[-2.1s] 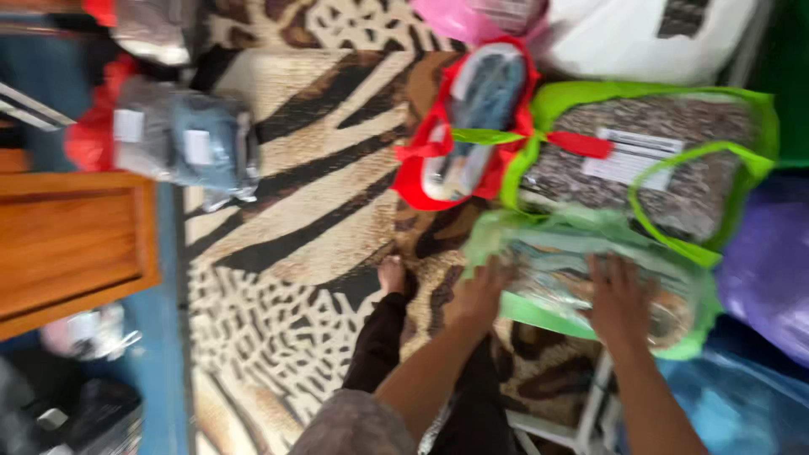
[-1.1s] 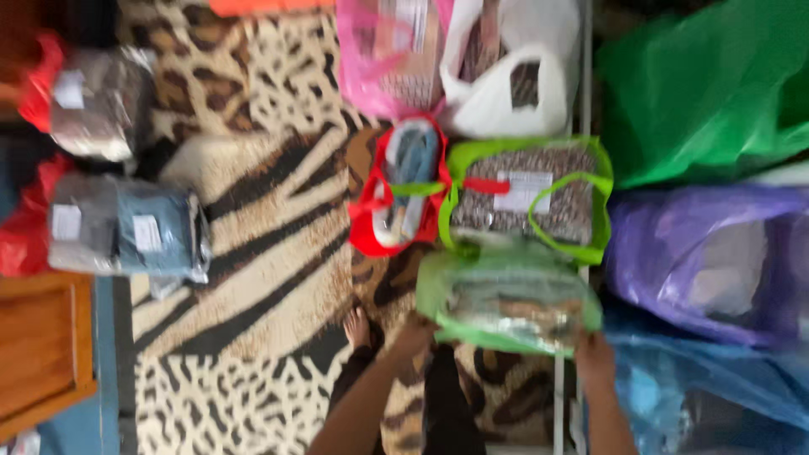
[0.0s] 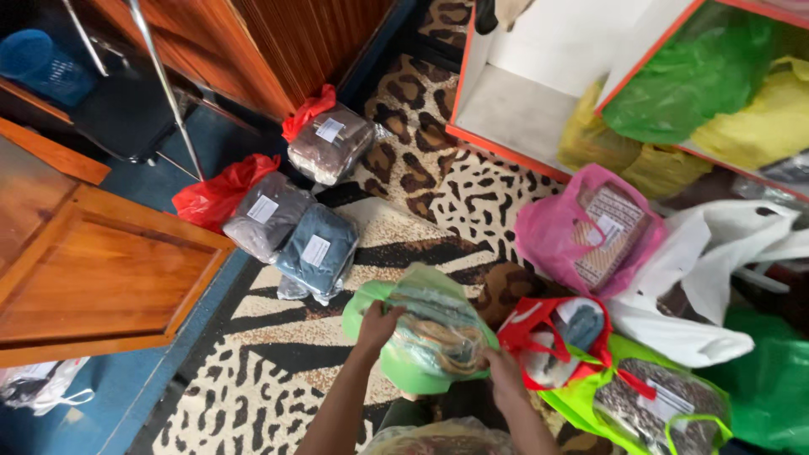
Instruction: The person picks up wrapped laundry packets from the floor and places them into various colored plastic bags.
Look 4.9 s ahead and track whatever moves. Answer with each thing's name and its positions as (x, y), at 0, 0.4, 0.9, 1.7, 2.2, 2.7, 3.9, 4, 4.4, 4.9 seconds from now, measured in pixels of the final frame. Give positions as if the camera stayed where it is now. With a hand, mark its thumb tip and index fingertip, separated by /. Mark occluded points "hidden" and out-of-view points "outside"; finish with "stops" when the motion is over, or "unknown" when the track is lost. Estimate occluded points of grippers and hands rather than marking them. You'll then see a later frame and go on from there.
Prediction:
light green plastic bag of folded laundry: (423, 331) (426, 254) (463, 198) (481, 202) (488, 177) (479, 198) (480, 200) (497, 184) (508, 161) (526, 165)
left hand: (402, 306)/(392, 309) (384, 209)/(380, 216) (427, 130)/(418, 142) (467, 148)/(450, 151) (461, 123)/(455, 117) (461, 143)/(461, 136) (479, 156)/(480, 137) (492, 141)/(494, 127) (479, 146)/(473, 143) (370, 108)/(383, 111)
right hand: (484, 348)/(482, 354) (482, 249)/(480, 255) (515, 161)/(513, 164) (530, 168)/(529, 168) (534, 153)/(536, 157) (528, 175)/(524, 185) (522, 122)/(523, 122) (522, 126)/(523, 124) (499, 132)/(505, 120) (387, 137)/(389, 130)

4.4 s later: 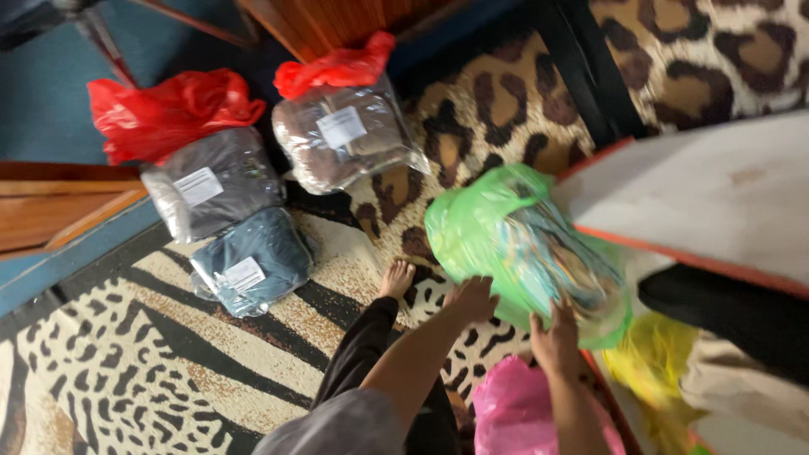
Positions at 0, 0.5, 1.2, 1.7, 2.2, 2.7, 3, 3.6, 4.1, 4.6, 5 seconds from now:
light green plastic bag of folded laundry: (531, 253) (547, 279) stops
red plastic bag: (335, 68) (335, 68) (335, 68) (335, 68) (338, 80) (277, 96) (230, 130) (251, 264) (274, 249) (325, 302) (145, 298)
left hand: (494, 300)/(490, 277) (322, 281)/(355, 261) (273, 258)/(298, 245) (263, 288)/(268, 286) (298, 270)/(302, 271) (253, 218)/(258, 217) (257, 179)/(217, 150) (247, 277)/(243, 253) (204, 279)/(195, 258) (247, 333)/(250, 327) (190, 296)/(188, 277)
right hand: (530, 312)/(550, 293) (353, 281)/(366, 251) (296, 264)/(286, 245) (356, 164)/(361, 153) (340, 117)/(344, 107) (311, 144)/(313, 129) (267, 230)/(265, 227) (308, 260)/(291, 216) (374, 197)/(382, 175) (454, 236)/(454, 222) (315, 265)/(324, 226)

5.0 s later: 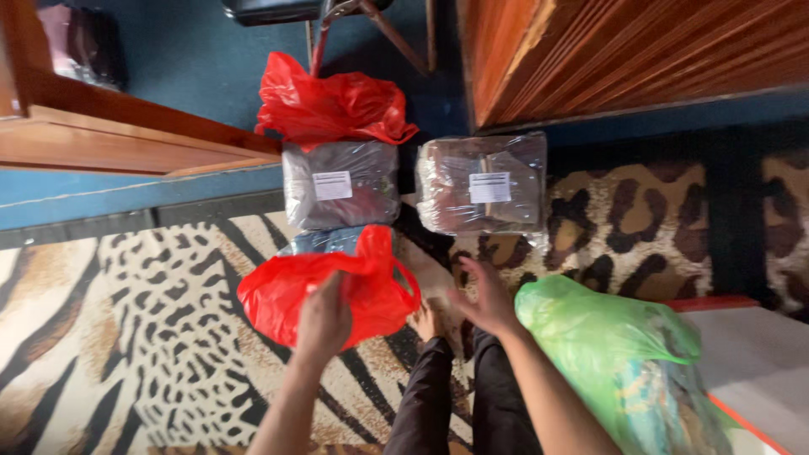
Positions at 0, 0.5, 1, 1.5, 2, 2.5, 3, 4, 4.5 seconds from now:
red plastic bag: (331, 293) (403, 297) (457, 188) (455, 305) (470, 258) (468, 228) (469, 215) (422, 199) (405, 186)
left hand: (341, 292)/(340, 272) (314, 365)/(314, 344) (301, 264)/(293, 257) (369, 299)/(372, 297) (384, 241)/(391, 226) (391, 234)/(393, 217) (391, 206)/(372, 201) (405, 203)/(384, 192) (387, 199)/(370, 197)
right hand: (449, 294)/(464, 257) (440, 263)/(456, 231) (557, 236)/(605, 213) (545, 274)/(544, 266) (563, 229)/(560, 229) (552, 217)/(567, 202) (556, 208)/(569, 182) (491, 181)/(493, 162) (470, 154)/(482, 135)

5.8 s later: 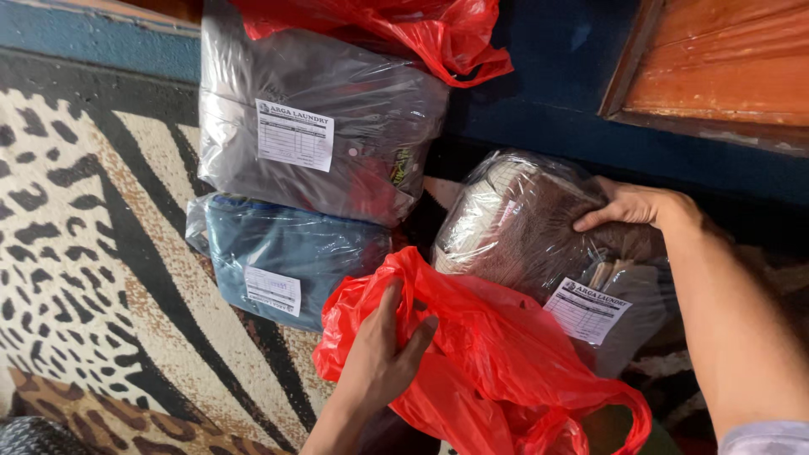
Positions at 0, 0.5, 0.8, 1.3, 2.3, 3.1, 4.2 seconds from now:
red plastic bag: (480, 360) (474, 373) (422, 362) (373, 328) (411, 339) (419, 326) (399, 351)
wrapped packet of brown laundry: (556, 253) (571, 235) (508, 260) stops
left hand: (431, 323)/(395, 277) (391, 311)/(354, 270) (413, 347)/(414, 337) (346, 312)/(347, 287) (379, 287)/(389, 262) (389, 293)/(403, 275) (405, 315)/(405, 279)
right hand: (580, 231)/(580, 188) (610, 235)/(659, 211) (445, 378)/(436, 367) (421, 333)/(418, 308) (440, 350)/(454, 322) (412, 344)/(429, 312) (471, 317)/(495, 295)

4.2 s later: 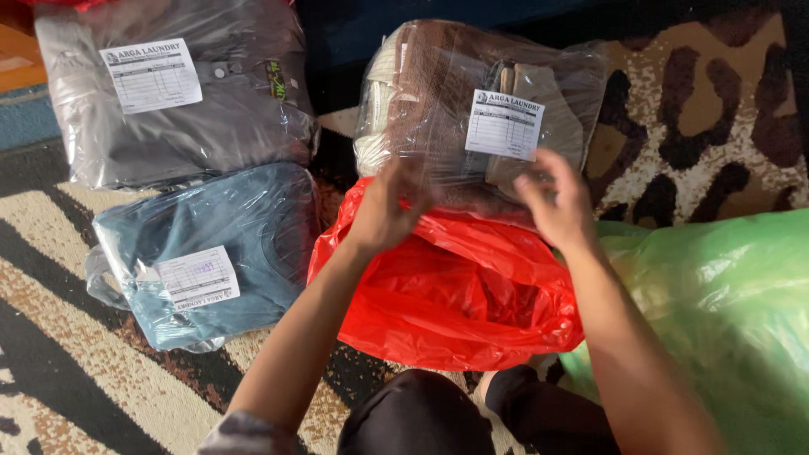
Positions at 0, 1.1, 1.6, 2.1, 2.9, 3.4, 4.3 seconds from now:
red plastic bag: (449, 284) (449, 284) (449, 284) (449, 284) (382, 272) (394, 270) (414, 243)
wrapped packet of brown laundry: (478, 116) (580, 91) (601, 218) (528, 272) (526, 278) (518, 264) (523, 274)
left hand: (436, 199)/(421, 163) (404, 32)/(410, 33) (416, 197)/(426, 167) (427, 261)/(420, 233) (381, 193)/(380, 181) (453, 215)/(456, 197) (587, 256)/(584, 237)
right hand: (518, 189)/(535, 160) (708, 131)/(727, 117) (723, 273)/(743, 203) (614, 303)/(630, 242) (609, 308)/(619, 254) (572, 289)/(608, 201) (546, 266)/(564, 241)

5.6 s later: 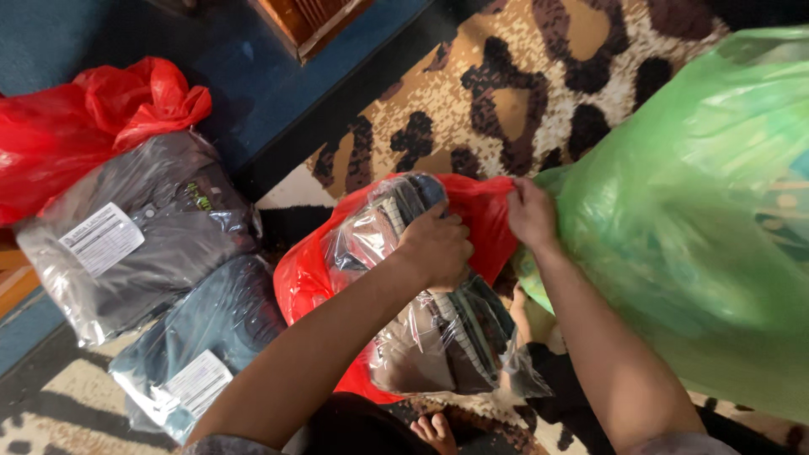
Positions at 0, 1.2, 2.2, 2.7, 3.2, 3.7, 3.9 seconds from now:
red plastic bag: (367, 272) (372, 257) (257, 295) (362, 150) (398, 117) (424, 130) (412, 147)
wrapped packet of brown laundry: (423, 291) (395, 262) (331, 269) (386, 182) (408, 156) (424, 158) (412, 173)
left hand: (465, 272)/(456, 259) (417, 202)/(407, 195) (285, 306)/(272, 315) (318, 252)/(297, 243) (331, 253)/(328, 259) (333, 242)/(320, 253) (319, 241)/(306, 249)
right hand: (506, 189)/(504, 183) (522, 284)/(522, 267) (439, 265)/(426, 245) (462, 195)/(460, 186) (503, 217)/(521, 209) (454, 223)/(494, 216) (432, 252)/(457, 255)

